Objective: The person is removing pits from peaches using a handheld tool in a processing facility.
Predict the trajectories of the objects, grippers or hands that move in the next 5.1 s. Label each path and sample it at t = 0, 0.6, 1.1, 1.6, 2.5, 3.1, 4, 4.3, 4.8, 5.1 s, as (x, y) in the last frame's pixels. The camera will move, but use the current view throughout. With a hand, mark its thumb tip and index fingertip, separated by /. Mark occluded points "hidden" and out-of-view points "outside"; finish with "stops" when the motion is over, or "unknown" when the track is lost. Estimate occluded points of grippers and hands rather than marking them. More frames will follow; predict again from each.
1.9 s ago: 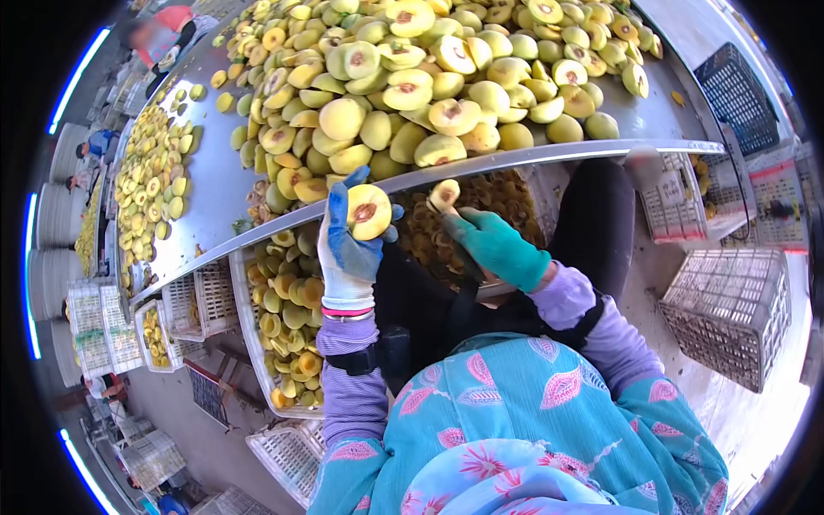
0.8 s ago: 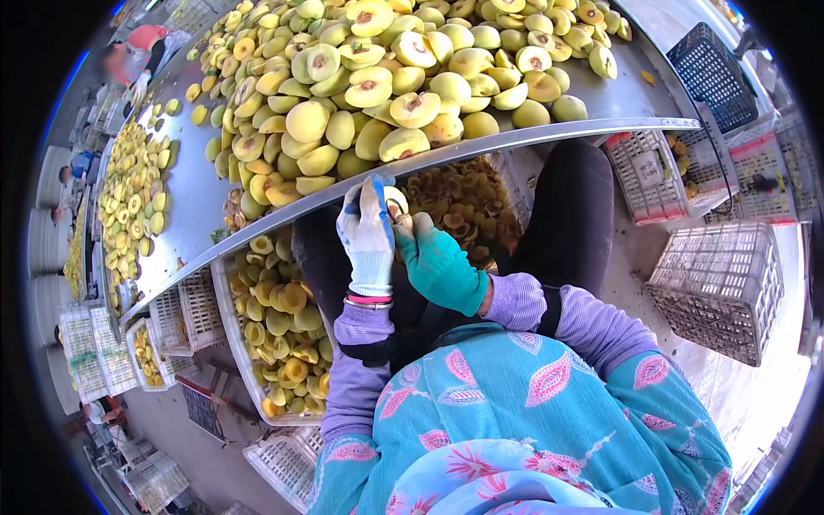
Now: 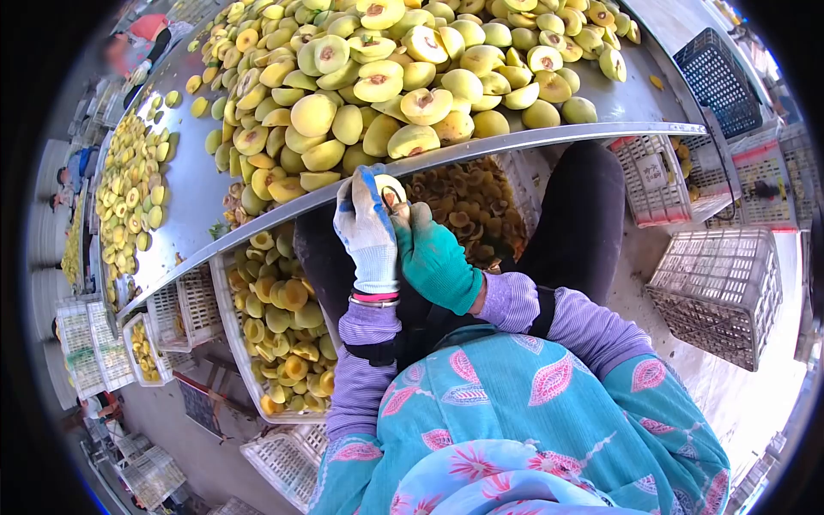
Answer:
wooden-handled pitting tool: (398, 209) (393, 214) (386, 271) (408, 238) (371, 203) (376, 222) (381, 254) (402, 251) (346, 207) (355, 214)
yellow peach half: (389, 193) (383, 197) (359, 222) hidden hidden hidden hidden hidden hidden hidden
yellow peach half: hidden hidden hidden hidden (353, 199) (369, 203) (370, 210) (285, 263) hidden hidden
yellow peach half: hidden hidden hidden hidden (286, 187) (286, 187) (286, 187) (286, 187) (277, 179) (343, 203)
left hand: (356, 173)/(373, 170) (355, 179)/(366, 174) (329, 196)/(361, 194) (334, 162)/(293, 171) (320, 178)/(340, 167) (348, 183)/(356, 178) (347, 181)/(363, 183) (262, 232)/(272, 232) (282, 176)/(268, 159) (324, 193)/(325, 179)
right hand: (394, 222)/(411, 223) (391, 226)/(402, 226) (363, 235)/(366, 273) (383, 214)/(393, 241) (371, 211)/(391, 217) (375, 239)/(374, 231) (368, 232)/(362, 259) (386, 223)/(389, 257) (347, 216)/(364, 220) (354, 224)/(374, 227)

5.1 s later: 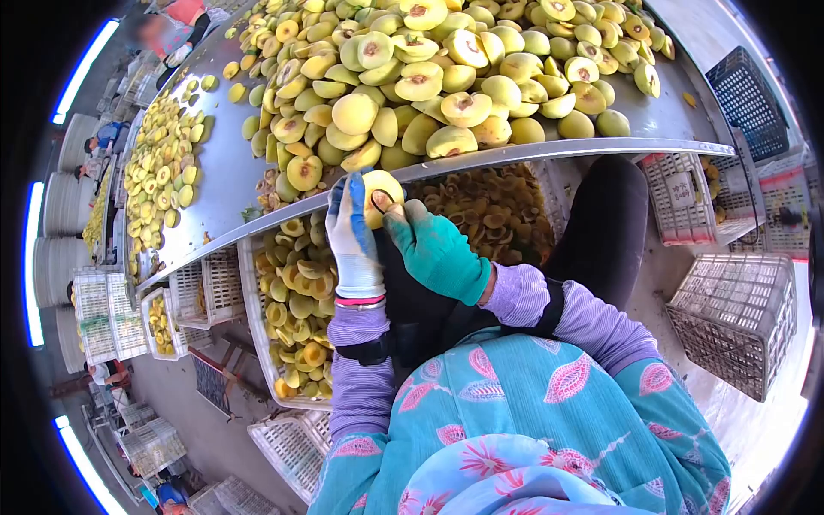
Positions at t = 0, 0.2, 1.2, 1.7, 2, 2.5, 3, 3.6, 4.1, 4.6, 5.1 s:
wooden-handled pitting tool: (391, 209) (395, 216) (369, 211) (392, 218) (393, 264) (419, 241) (371, 199) (415, 203) (446, 241) (405, 172) (407, 187)
yellow peach half: (304, 171) (304, 171) (309, 183) (384, 200) (376, 219) hidden hidden hidden hidden hidden hidden
yellow-green peach half: (287, 185) (287, 185) (287, 185) (287, 185) (287, 185) (290, 183) (325, 178) (410, 183) (308, 260) hidden hidden
yellow peach half: hidden hidden hidden hidden hidden hidden hidden hidden hidden (332, 139) (387, 178)
left hand: (362, 186)/(364, 172) (361, 183)/(367, 171) (308, 172)/(292, 156) (361, 184)/(373, 174) (349, 195)/(368, 194) (297, 177)/(277, 168) (287, 171)/(311, 150) (391, 163)/(391, 153) (302, 229)/(294, 232) (305, 134)/(322, 113) (401, 175)/(379, 149)
right hand: (389, 218)/(409, 223) (391, 226)/(405, 231) (368, 223)/(383, 225) (390, 227)/(398, 231) (377, 237)/(376, 272) (409, 208)/(405, 246) (369, 214)/(382, 207) (409, 211)/(420, 215) (440, 212)/(438, 243) (404, 182)/(417, 184) (404, 197)/(418, 200)

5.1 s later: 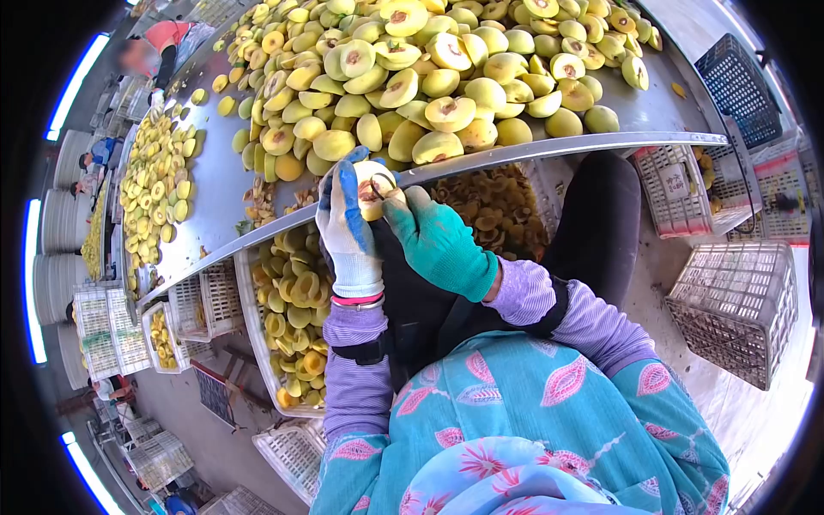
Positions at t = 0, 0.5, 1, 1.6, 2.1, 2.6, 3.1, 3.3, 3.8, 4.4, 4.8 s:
wooden-handled pitting tool: (393, 196) (403, 205) (420, 268) (431, 256) (395, 191) (385, 207) (404, 271) (416, 273) (389, 175) (378, 205) (402, 271)
yellow peach half: (372, 188) (389, 195) (392, 226) (307, 287) hidden hidden hidden hidden hidden hidden hidden
yellow peach half: (333, 144) (333, 144) (333, 144) (333, 144) (298, 166) (362, 205) (388, 220) (317, 257) hidden hidden hidden
yellow peach half: (349, 167) (349, 167) (349, 167) (349, 167) (349, 167) (349, 167) (349, 167) (349, 167) (350, 166) (375, 186) (310, 256)
left hand: (386, 184)/(363, 160) (384, 171)/(388, 163) (365, 194)/(395, 196) (284, 260)/(292, 260) (306, 170)/(286, 146) (348, 194)/(346, 176) (364, 197)/(381, 199) (288, 234)/(316, 226) (354, 166)/(324, 146) (365, 181)/(349, 162) (292, 242)/(301, 234)
right hand: (390, 205)/(404, 208) (402, 215)/(400, 216) (402, 231)/(401, 270) (418, 226)/(422, 253) (393, 195)/(398, 210) (382, 216)/(396, 221) (388, 238)/(381, 275) (404, 234)/(406, 284) (381, 180)/(396, 185) (368, 219)/(377, 212) (385, 236)/(392, 278)

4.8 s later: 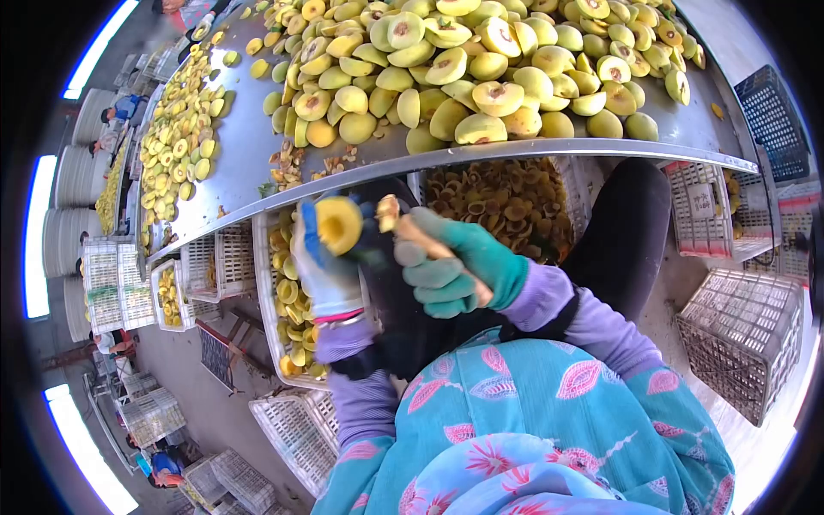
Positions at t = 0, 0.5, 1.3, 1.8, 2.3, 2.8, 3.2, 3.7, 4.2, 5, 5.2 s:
wooden-handled pitting tool: (436, 250) (450, 165) (457, 226) (413, 160) (418, 189) (422, 228) (432, 231) (482, 238) (495, 226) (500, 118) (461, 125)
yellow-green peach half: (408, 107) (386, 129) hidden hidden hidden hidden hidden hidden hidden hidden hidden
yellow peach half: (350, 99) (350, 99) (350, 99) (361, 132) (412, 171) hidden hidden hidden hidden hidden hidden
yellow-green peach half: hidden hidden hidden hidden hidden hidden hidden hidden hidden (456, 113) (438, 163)
left hand: (321, 208)/(330, 201) (386, 119)/(386, 101) (311, 207)/(291, 198) (369, 134)/(364, 110) (382, 151)/(395, 148) (282, 277)/(270, 277) (417, 351)/(413, 347) (386, 276)/(376, 268) (332, 335)/(316, 322) (461, 129)/(442, 65) (436, 148)/(433, 122)
right hand: (422, 211)/(426, 255) (449, 170)/(452, 178) (444, 192)/(441, 223) (411, 167)/(427, 176) (414, 199)/(418, 203) (416, 191)/(404, 222) (419, 198)/(414, 224) (469, 197)/(466, 232) (499, 186)/(487, 220) (483, 127)/(484, 141) (451, 145)/(459, 133)

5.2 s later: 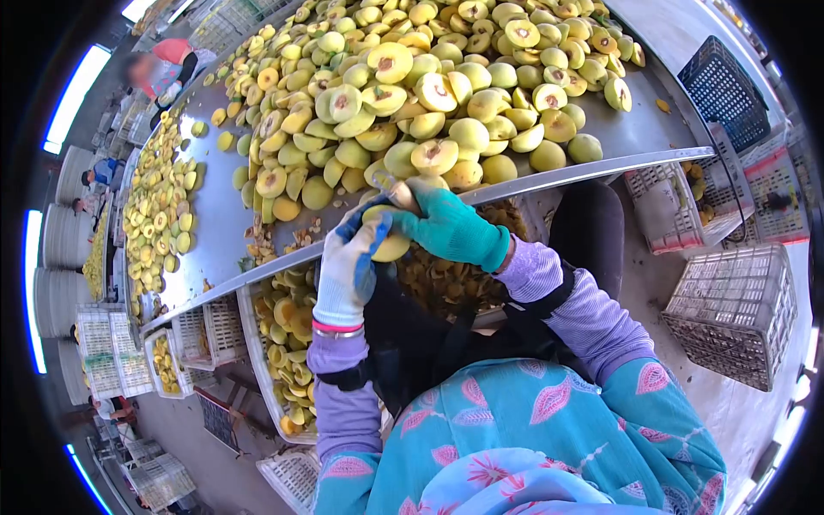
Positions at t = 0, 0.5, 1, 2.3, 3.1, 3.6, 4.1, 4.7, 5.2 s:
wooden-handled pitting tool: (400, 194) (405, 252) (406, 254) (448, 274) (398, 235) (394, 242) (408, 253) (417, 310) (445, 247)
yellow-green peach half: hidden (395, 191) (395, 191) (394, 182) (369, 223) (395, 236) (399, 242) (310, 312) hidden
left hand: (380, 221)/(376, 195) (370, 218)/(380, 210) (373, 219)/(394, 211) (398, 190)/(376, 165) (330, 210)/(364, 192) (386, 229)/(383, 211) (385, 231)/(384, 214) (294, 291)/(310, 286) (398, 176)/(369, 163)
right hand: (392, 216)/(401, 201) (399, 264)/(411, 259) (402, 262)/(401, 264) (440, 235)/(430, 269) (395, 240)/(407, 245) (396, 259)/(400, 261) (409, 269)/(411, 263) (407, 276)/(408, 316) (433, 224)/(427, 247)

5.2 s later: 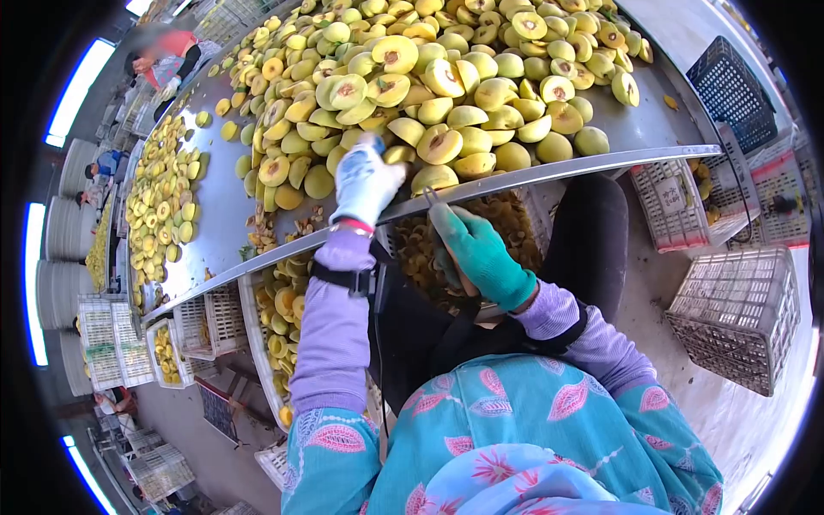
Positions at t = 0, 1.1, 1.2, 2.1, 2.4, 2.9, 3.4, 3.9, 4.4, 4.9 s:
wooden-handled pitting tool: (448, 236) (401, 291) (390, 306) (393, 218) (393, 197) (402, 243) (398, 253) (394, 256) (398, 253) (402, 254)
yellow peach half: (397, 157) (380, 242) (354, 261) hidden hidden hidden hidden hidden hidden hidden
yellow-green peach half: (384, 186) (384, 186) (384, 186) (373, 214) (375, 222) (380, 235) (377, 245) (382, 241) (389, 239) (402, 238)
left hand: (402, 165)/(373, 151) (350, 224)/(374, 219) (319, 252)/(345, 243) (336, 193)/(371, 182) (378, 213)/(381, 196) (348, 226)/(368, 207) (357, 233)/(367, 220) (363, 225)/(375, 215) (372, 220)/(382, 211) (396, 212)/(399, 212)
right hand: (436, 212)/(430, 235) (383, 256)/(379, 293) (380, 266)/(382, 307) (391, 229)/(406, 227) (399, 201)/(409, 211) (399, 254)/(406, 258) (398, 272)/(391, 260) (394, 255)/(384, 264) (396, 255)/(391, 265) (394, 263)/(395, 262)

